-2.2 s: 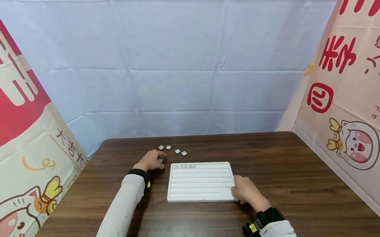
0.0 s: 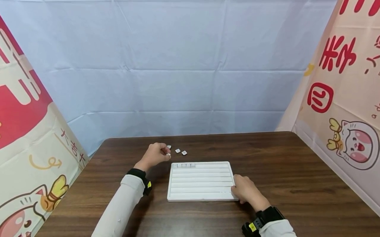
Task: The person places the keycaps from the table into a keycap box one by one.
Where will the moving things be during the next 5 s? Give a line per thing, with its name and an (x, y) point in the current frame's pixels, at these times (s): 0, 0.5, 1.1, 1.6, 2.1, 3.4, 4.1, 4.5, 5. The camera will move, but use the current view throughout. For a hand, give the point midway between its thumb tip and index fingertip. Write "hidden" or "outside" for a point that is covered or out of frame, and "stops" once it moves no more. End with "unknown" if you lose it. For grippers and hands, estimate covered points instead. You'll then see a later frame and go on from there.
small white keycap: (168, 155) (169, 154) (171, 155) (171, 157) (175, 157) (193, 162) (198, 164) stops
left hand: (175, 155) (174, 156) (175, 157) (175, 158) (180, 158) (197, 164) (202, 166) stops

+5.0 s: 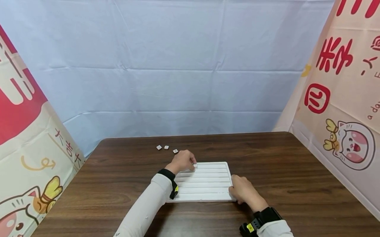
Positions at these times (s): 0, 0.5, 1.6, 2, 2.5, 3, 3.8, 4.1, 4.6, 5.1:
left hand: (199, 168) (199, 167) (200, 167) (200, 167) (200, 166) (198, 159) (178, 150) (174, 148) (169, 147) (163, 151)

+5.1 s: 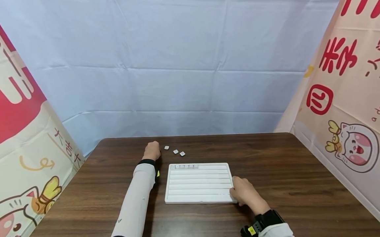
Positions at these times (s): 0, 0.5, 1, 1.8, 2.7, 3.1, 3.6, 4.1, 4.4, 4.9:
small white keycap: hidden hidden (162, 150) (169, 151) (174, 154) (176, 155) (177, 155) (182, 156) (185, 158) (189, 159)
left hand: (163, 151) (163, 151) (168, 151) (175, 152) (179, 155) (180, 157) (181, 157) (186, 157) (190, 159) (194, 160)

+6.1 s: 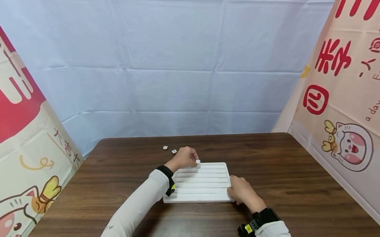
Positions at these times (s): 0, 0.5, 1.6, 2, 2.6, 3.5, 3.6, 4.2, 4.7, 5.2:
left hand: (202, 163) (203, 166) (203, 167) (203, 167) (204, 164) (199, 156) (197, 155) (182, 151) (176, 150) (175, 151)

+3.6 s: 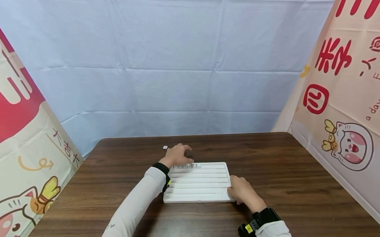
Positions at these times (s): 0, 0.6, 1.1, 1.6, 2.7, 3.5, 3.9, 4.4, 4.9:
small white keycap: (165, 147) (165, 147) (165, 147) (165, 147) hidden hidden hidden (169, 150) (172, 150)
left hand: (197, 155) (182, 151) (176, 150) (175, 151) (171, 153) (171, 152) (172, 151) (175, 151) (178, 150)

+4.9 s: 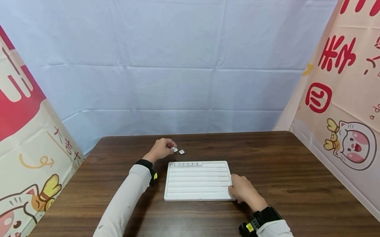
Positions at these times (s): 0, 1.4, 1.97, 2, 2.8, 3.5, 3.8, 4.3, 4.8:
small white keycap: (173, 149) (174, 151) (174, 151) (174, 151) (174, 153) (179, 154) (183, 155) (190, 155) (196, 157)
left hand: (179, 149) (181, 153) (180, 152) (180, 152) (180, 154) (184, 155) (188, 155) (195, 156) (201, 158)

